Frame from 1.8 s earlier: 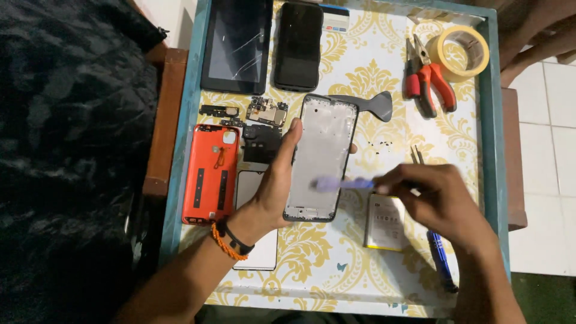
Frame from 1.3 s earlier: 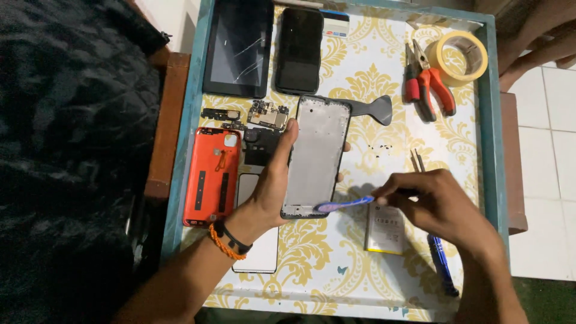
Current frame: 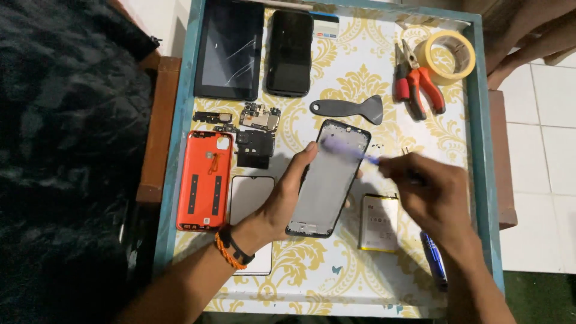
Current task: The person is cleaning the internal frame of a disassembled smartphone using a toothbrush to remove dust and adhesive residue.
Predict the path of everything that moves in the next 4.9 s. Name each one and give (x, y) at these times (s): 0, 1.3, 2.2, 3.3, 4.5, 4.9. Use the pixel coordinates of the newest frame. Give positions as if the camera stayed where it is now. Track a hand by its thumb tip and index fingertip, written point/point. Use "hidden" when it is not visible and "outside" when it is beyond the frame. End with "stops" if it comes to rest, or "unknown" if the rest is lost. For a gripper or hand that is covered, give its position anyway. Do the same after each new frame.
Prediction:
gray smartphone internal frame: (328, 178) (336, 182) (309, 157) (296, 147) (326, 174) (321, 168)
blue toothbrush: (379, 162) (384, 154) (331, 209) (360, 198) (352, 198) (353, 203)
left hand: (313, 145)/(359, 166) (319, 147)/(357, 180) (283, 127)/(338, 148) (263, 120)/(320, 123) (304, 139)/(359, 164) (294, 133)/(350, 157)
right hand: (395, 176)/(382, 171) (394, 156)/(386, 159) (364, 217)/(332, 212) (375, 199)/(366, 202) (375, 200)/(360, 199) (388, 207)/(358, 204)

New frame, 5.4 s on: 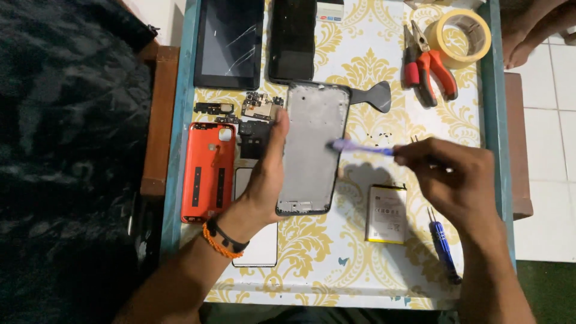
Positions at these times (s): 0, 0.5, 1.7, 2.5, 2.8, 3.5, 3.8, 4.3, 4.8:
gray smartphone internal frame: (312, 149) (322, 152) (337, 172) (332, 165) (328, 159) (304, 144) (310, 147) (314, 153) (329, 166)
blue toothbrush: (392, 152) (400, 151) (411, 140) (365, 172) (372, 168) (364, 200) (342, 202) (383, 181) (415, 138)
left hand: (276, 122)/(279, 110) (291, 119)/(348, 143) (317, 133)/(370, 154) (306, 127)/(358, 148) (297, 122)/(363, 142) (265, 106)/(328, 119) (272, 115)/(332, 119) (283, 117)/(345, 129) (301, 135)/(309, 128)
right hand: (404, 157)/(398, 161) (426, 161)/(409, 160) (421, 150)/(417, 146) (389, 175)/(374, 177) (392, 176)/(382, 177) (382, 199)/(372, 204) (371, 205)/(350, 208) (400, 184)/(390, 187) (435, 153)/(423, 146)

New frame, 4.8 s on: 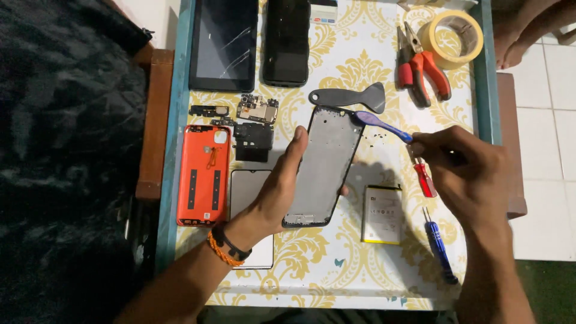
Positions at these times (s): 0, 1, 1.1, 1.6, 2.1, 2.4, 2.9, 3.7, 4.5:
gray smartphone internal frame: (323, 167) (298, 145) (303, 147) (321, 163) (330, 171) (322, 166) (329, 165) (328, 172) (321, 167)
blue toothbrush: (409, 139) (368, 188) (359, 194) (360, 158) (363, 169) (401, 139) (398, 138) (368, 143) (399, 136)
left hand: (295, 137)/(304, 130) (256, 110)/(322, 117) (265, 114)/(324, 115) (287, 127)/(353, 147) (308, 134)/(359, 160) (302, 131)/(355, 138) (324, 140)/(326, 109) (309, 136)/(332, 104) (300, 132)/(331, 107)
right hand: (428, 154)/(416, 147) (399, 191)/(376, 190) (384, 200)/(365, 198) (369, 166)/(368, 163) (389, 178)/(374, 179) (417, 152)/(410, 147) (352, 158)/(354, 160) (375, 148)/(372, 141) (411, 140)/(402, 136)

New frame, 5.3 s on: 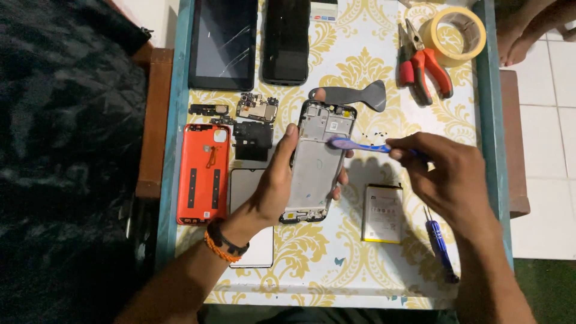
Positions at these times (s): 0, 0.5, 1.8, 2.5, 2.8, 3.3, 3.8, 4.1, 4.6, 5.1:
gray smartphone internal frame: (318, 162) (329, 172) (332, 176) (327, 170) (328, 171) (319, 165) (310, 161) (307, 153) (295, 147) (294, 146)
blue toothbrush: (387, 149) (376, 144) (383, 138) (387, 135) (395, 135) (411, 133) (389, 153) (377, 156) (343, 191) (352, 191)
left hand: (293, 128)/(344, 128) (305, 136)/(337, 108) (310, 138)/(348, 114) (304, 133)/(338, 104) (306, 133)/(340, 106) (293, 126)/(333, 102) (281, 123)/(312, 90) (274, 117)/(305, 85) (256, 111)/(280, 78) (255, 111)/(277, 76)
right hand: (397, 153)/(389, 148) (383, 150)/(380, 142) (392, 141)/(389, 137) (396, 137)/(390, 137) (405, 138)/(397, 135) (427, 142)/(412, 133) (399, 151)/(392, 152) (382, 157)/(378, 155) (377, 199)/(343, 190) (362, 193)/(354, 188)

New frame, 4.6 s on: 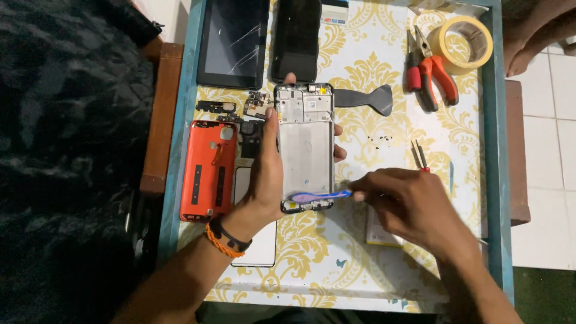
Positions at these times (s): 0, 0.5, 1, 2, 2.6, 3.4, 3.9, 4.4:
gray smartphone internal frame: (305, 148) (304, 147) (297, 142) (296, 140) (297, 140) (296, 140) (297, 140) (293, 135)
blue toothbrush: (350, 193) (359, 194) (355, 194) (356, 189) (372, 188) (338, 199) (352, 189) (361, 190)
left hand: (269, 110)/(292, 79) (268, 110)/(289, 77) (260, 106)/(280, 75) (258, 105)/(283, 74) (262, 104)/(281, 72) (260, 107)/(280, 75) (262, 106)/(283, 74) (254, 102)/(313, 101)
right hand: (384, 202)/(349, 193) (370, 196)/(361, 191) (374, 200)/(354, 192) (363, 194)/(356, 187) (383, 190)/(379, 192) (349, 206)/(342, 199) (363, 193)/(357, 186) (370, 195)/(364, 195)

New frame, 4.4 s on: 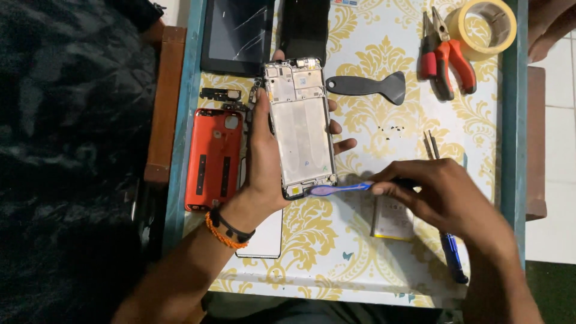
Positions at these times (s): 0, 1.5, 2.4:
gray smartphone internal frame: (301, 129) (305, 134) (322, 143)
blue toothbrush: (370, 186) (357, 193) (494, 164)
left hand: (260, 93)/(322, 92) (267, 96)/(322, 87) (292, 105)/(348, 113)
right hand: (379, 192)/(372, 192) (367, 195)/(361, 195) (496, 164)/(503, 167)

